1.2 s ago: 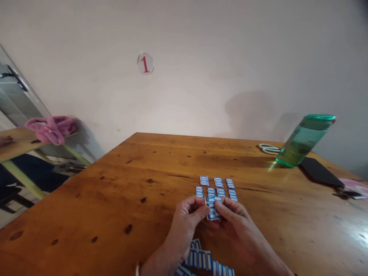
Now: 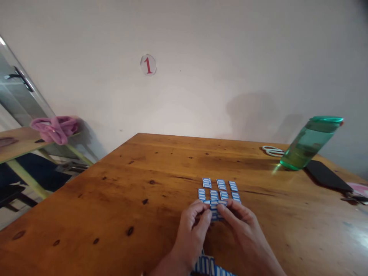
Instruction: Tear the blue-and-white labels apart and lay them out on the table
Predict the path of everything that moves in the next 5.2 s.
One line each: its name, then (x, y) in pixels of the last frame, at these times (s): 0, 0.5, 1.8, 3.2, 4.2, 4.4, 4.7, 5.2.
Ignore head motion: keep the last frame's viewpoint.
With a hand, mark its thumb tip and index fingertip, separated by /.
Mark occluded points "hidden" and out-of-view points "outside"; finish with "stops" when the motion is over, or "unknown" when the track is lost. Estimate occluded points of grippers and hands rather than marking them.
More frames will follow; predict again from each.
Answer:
blue-and-white label strips, small stack: (215, 209) (213, 208) (213, 208) (208, 206) (214, 208) stops
left hand: (212, 211)/(217, 216) (216, 213)/(207, 221) (211, 208)/(209, 202) (211, 205)/(206, 196) (211, 205)/(213, 205) (216, 209)/(219, 207) stops

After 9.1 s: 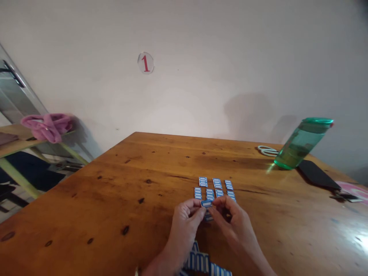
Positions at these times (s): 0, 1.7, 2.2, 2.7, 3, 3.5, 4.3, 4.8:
blue-and-white label strips, small stack: (207, 207) (185, 189) (186, 189) (187, 190) (187, 190) (187, 191) (189, 192) (190, 192)
blue-and-white label strip: (221, 271) (221, 271) (221, 271) (226, 275) outside outside stops
long blue-and-white label strip: (197, 262) (197, 262) (197, 262) (197, 262) (197, 262) (204, 261) (203, 255) (203, 255)
left hand: (211, 206)/(213, 208) (185, 188)/(184, 187) (186, 188)/(185, 188) (187, 189)/(186, 189) (187, 190)/(186, 190) (188, 190)/(187, 190) (189, 191)/(188, 191) (190, 191)/(188, 191)

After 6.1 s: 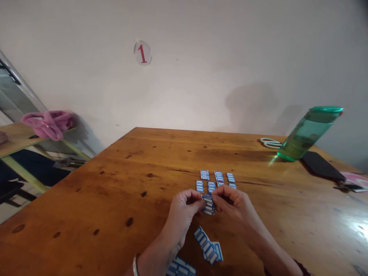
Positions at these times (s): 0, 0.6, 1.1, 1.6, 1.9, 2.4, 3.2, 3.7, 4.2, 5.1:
left hand: (210, 202)/(205, 202) (207, 199)/(204, 200) (208, 200)/(205, 200) (208, 198)/(203, 200) (208, 200)/(205, 199) (198, 217)/(201, 195) (203, 229)/(202, 201) (202, 226)/(201, 198) (207, 197)/(207, 199) (208, 205)/(207, 209)
right hand: (211, 195)/(211, 202) (211, 194)/(212, 209) (212, 196)/(218, 214) (207, 203)/(204, 206) (209, 202)/(206, 206) (219, 209)/(212, 214) (216, 208)/(211, 214) (217, 208)/(210, 213) (214, 199)/(215, 207) (213, 204)/(215, 210)

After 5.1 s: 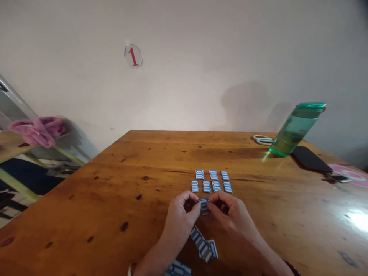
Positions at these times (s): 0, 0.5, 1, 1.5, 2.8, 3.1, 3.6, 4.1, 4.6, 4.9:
blue-and-white label strips, small stack: (204, 206) (222, 194) (208, 202) stops
long blue-and-white label strip: (201, 244) (201, 244) (201, 244) (201, 244) (201, 244) (201, 244) (196, 244) (195, 250) (204, 228) (203, 213)
blue-and-white label strip: (213, 248) (213, 248) (213, 248) (213, 248) (213, 248) (213, 248) (210, 248) (207, 249) (206, 252) (206, 252)
small blue-and-white label piece: (177, 271) (177, 271) (177, 271) (177, 271) (177, 271) (177, 271) (180, 275) (177, 247) (186, 201) (183, 196)
small blue-and-white label piece: (185, 268) (185, 268) (185, 268) (185, 268) (185, 268) (185, 268) (186, 275) (181, 261) (174, 241) (174, 241)
left hand: (202, 204)/(201, 209) (190, 192)/(192, 193) (188, 190)/(191, 191) (188, 191)/(191, 192) (174, 206)/(180, 206) (164, 251)/(175, 247) (162, 273)/(176, 273) (169, 252)/(180, 248) (193, 194)/(193, 199) (184, 194)/(187, 193)
right hand: (206, 203)/(209, 209) (224, 191)/(228, 198) (211, 199)/(212, 206) (214, 202)/(211, 206) (207, 223)/(208, 236) (205, 224)/(206, 234) (203, 242)/(198, 240) (206, 249)/(202, 245) (204, 225)/(209, 227) (203, 209)/(207, 219)

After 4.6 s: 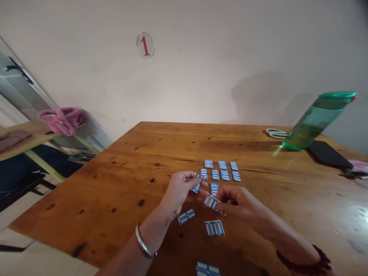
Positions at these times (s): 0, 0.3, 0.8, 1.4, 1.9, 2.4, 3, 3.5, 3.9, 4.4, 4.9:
long blue-and-white label strip: (215, 205) (215, 193) (212, 193) (213, 189) (211, 188) (209, 192) (209, 193) (209, 197) (207, 197) (208, 199) (197, 236)
small blue-and-white label piece: (197, 184) (194, 180) (193, 180) (198, 184) (201, 186) (205, 185) (207, 185) (207, 189) (206, 188) (207, 188) (180, 172)
left hand: (204, 178)/(203, 183) (195, 178)/(197, 177) (195, 178)/(197, 177) (201, 183)/(200, 180) (204, 187)/(206, 184) (210, 191)/(213, 187) (212, 188)/(213, 188) (212, 191)/(205, 191) (213, 193)/(205, 193) (213, 193)/(206, 192) (184, 169)/(181, 170)
right hand: (213, 205)/(217, 207) (213, 191)/(216, 201) (214, 192)/(216, 199) (214, 189)/(217, 194) (212, 189)/(217, 196) (213, 192)/(215, 201) (212, 193)/(216, 202) (211, 196)/(215, 206) (209, 196)/(212, 205) (210, 195)/(216, 203) (205, 232)/(205, 239)

